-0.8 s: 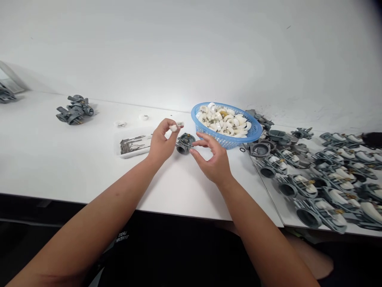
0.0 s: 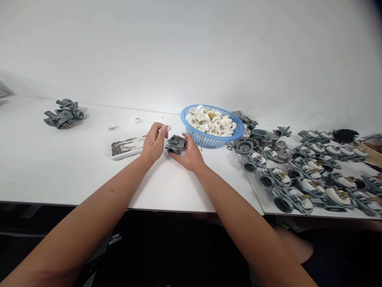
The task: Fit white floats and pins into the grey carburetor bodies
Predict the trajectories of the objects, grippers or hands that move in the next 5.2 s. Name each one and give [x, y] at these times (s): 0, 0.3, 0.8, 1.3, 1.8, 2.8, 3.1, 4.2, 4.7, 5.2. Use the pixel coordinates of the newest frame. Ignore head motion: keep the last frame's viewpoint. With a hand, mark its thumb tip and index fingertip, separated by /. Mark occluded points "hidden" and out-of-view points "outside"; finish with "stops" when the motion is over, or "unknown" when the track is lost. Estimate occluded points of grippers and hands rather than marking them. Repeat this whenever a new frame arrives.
grey carburetor body: [175, 145] [177, 150] [178, 151] [178, 150] [178, 150] [180, 150] [179, 150] [178, 151] [180, 151] [181, 150]
white plastic float: [167, 128] [172, 132] [178, 141] [178, 141] [178, 144] [179, 142] [178, 141] [178, 144] stops
left hand: [164, 127]/[165, 133] [175, 134]/[174, 128] [181, 145]/[181, 136] [177, 144]/[181, 135] [179, 148]/[181, 137] [179, 150]/[182, 135] [179, 150]/[179, 135] [181, 153]/[179, 134] [181, 152]/[181, 136] [180, 152]/[181, 138]
right hand: [170, 154]/[182, 134] [175, 161]/[178, 140] [175, 162]/[179, 143] [175, 160]/[178, 142] [175, 161]/[178, 141] [176, 160]/[179, 141] stops

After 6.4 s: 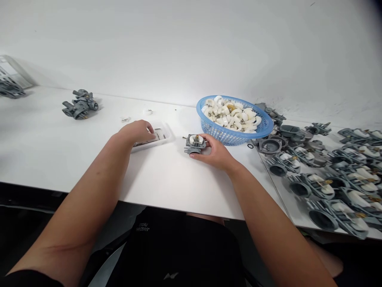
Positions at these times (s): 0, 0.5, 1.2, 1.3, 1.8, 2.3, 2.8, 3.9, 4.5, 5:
thin metal pin: hidden [158, 130] [174, 133] [177, 133] [197, 136] [203, 136] [204, 141] [203, 143] [201, 143] [199, 143]
left hand: [153, 140]/[151, 135] [158, 138]/[154, 134] [162, 128]/[160, 129] [166, 125]/[165, 125] [197, 138]/[194, 136] [202, 149]/[199, 130] [200, 146]/[198, 138] [200, 147]/[197, 133] stops
right hand: [191, 156]/[194, 139] [191, 156]/[194, 139] [191, 156]/[198, 134] [191, 155]/[201, 130] [200, 138]/[197, 139] [208, 138]/[208, 143] [207, 143]/[205, 144] [207, 144]/[207, 147] [203, 145]/[203, 147] [202, 145]/[201, 146]

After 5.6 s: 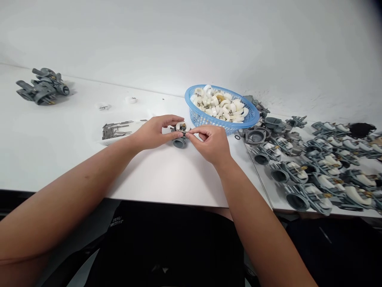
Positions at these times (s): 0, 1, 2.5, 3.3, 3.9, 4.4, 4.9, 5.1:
grey carburetor body: [180, 137] [178, 136] [182, 135] [183, 140] [185, 137] [233, 176] outside outside
white plastic float: [181, 127] [180, 127] [183, 129] [185, 134] [188, 131] [241, 169] outside outside
left hand: [185, 135]/[184, 120] [183, 133]/[183, 120] [181, 135]/[181, 122] [183, 141]/[183, 127] [186, 146]/[185, 123] [186, 146]/[185, 129] [182, 146]/[182, 127] [182, 146]/[182, 127]
right hand: [188, 134]/[187, 136] [188, 134]/[186, 135] [178, 147]/[185, 125] [180, 151]/[185, 133] [182, 150]/[188, 131] [229, 199]/[238, 162] outside outside

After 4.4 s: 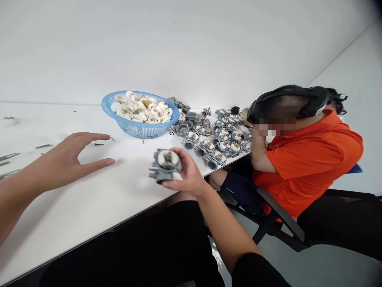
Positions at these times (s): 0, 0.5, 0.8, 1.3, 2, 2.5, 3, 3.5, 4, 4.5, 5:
grey carburetor body: [165, 167] [247, 161] [245, 148] [252, 163] [243, 175] [247, 173] [240, 172] [224, 166] [217, 165] [215, 165] [214, 162]
white plastic float: [168, 159] [251, 156] [248, 144] [254, 160] [246, 174] [252, 172] [244, 171] [228, 163] [221, 162] [218, 162] [218, 159]
grey carburetor with white float: [214, 159] [214, 159] [214, 159] [214, 159] [214, 159] [218, 161] [208, 165] [186, 165] [182, 165] stops
left hand: [115, 157]/[112, 140] [114, 159]/[109, 139] [113, 159]/[109, 139] [112, 159]/[108, 138] [191, 170]/[183, 149] [219, 167]/[212, 156] [209, 172]/[202, 163] [190, 172]/[180, 164] [187, 172]/[175, 164] stops
right hand: [162, 187]/[167, 154] [241, 170]/[248, 152] [241, 155]/[248, 144] [247, 166]/[254, 159] [233, 176]/[248, 173] [238, 175]/[250, 172] [231, 175]/[243, 170] [215, 169]/[227, 162] [209, 169]/[221, 160] stops

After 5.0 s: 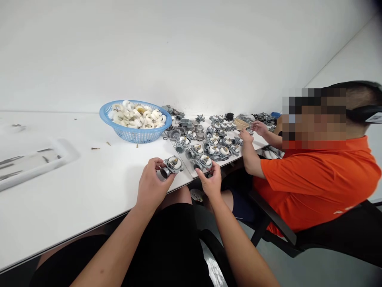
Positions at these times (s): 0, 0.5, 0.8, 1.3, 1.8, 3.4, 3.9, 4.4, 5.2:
grey carburetor with white float: [171, 167] [170, 166] [170, 167] [171, 165] [177, 159] stops
grey carburetor body: hidden hidden hidden hidden hidden outside outside hidden [64, 173]
left hand: [174, 173]/[163, 164] [173, 172]/[163, 164] [173, 172]/[164, 165] [174, 171]/[165, 166] [179, 165]/[171, 160] unknown
right hand: [198, 169]/[209, 161] [197, 168]/[209, 160] [197, 167]/[209, 160] [201, 172]/[215, 163] [197, 197]/[207, 187] [140, 245]/[135, 233] unknown

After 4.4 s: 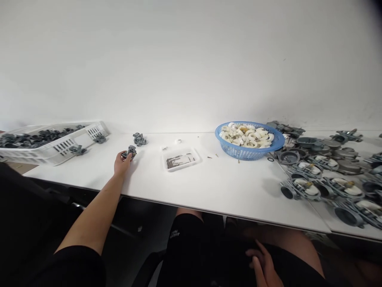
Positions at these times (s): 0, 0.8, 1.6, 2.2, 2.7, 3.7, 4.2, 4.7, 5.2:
grey carburetor body: [129, 153] [202, 170] [222, 170] [221, 168] [223, 167] stops
left hand: [132, 153]/[128, 152] [203, 162]/[202, 168] [222, 163]/[216, 168] [221, 154]/[219, 165] [232, 173]/[223, 158] [215, 153]/[215, 147] [212, 167]/[212, 164] [211, 167]/[214, 168] [207, 150]/[206, 144]
right hand: [254, 252]/[255, 239] [243, 254]/[239, 244] [244, 258]/[238, 257] [243, 258]/[240, 262] [243, 258]/[239, 261] [242, 258]/[239, 263] stops

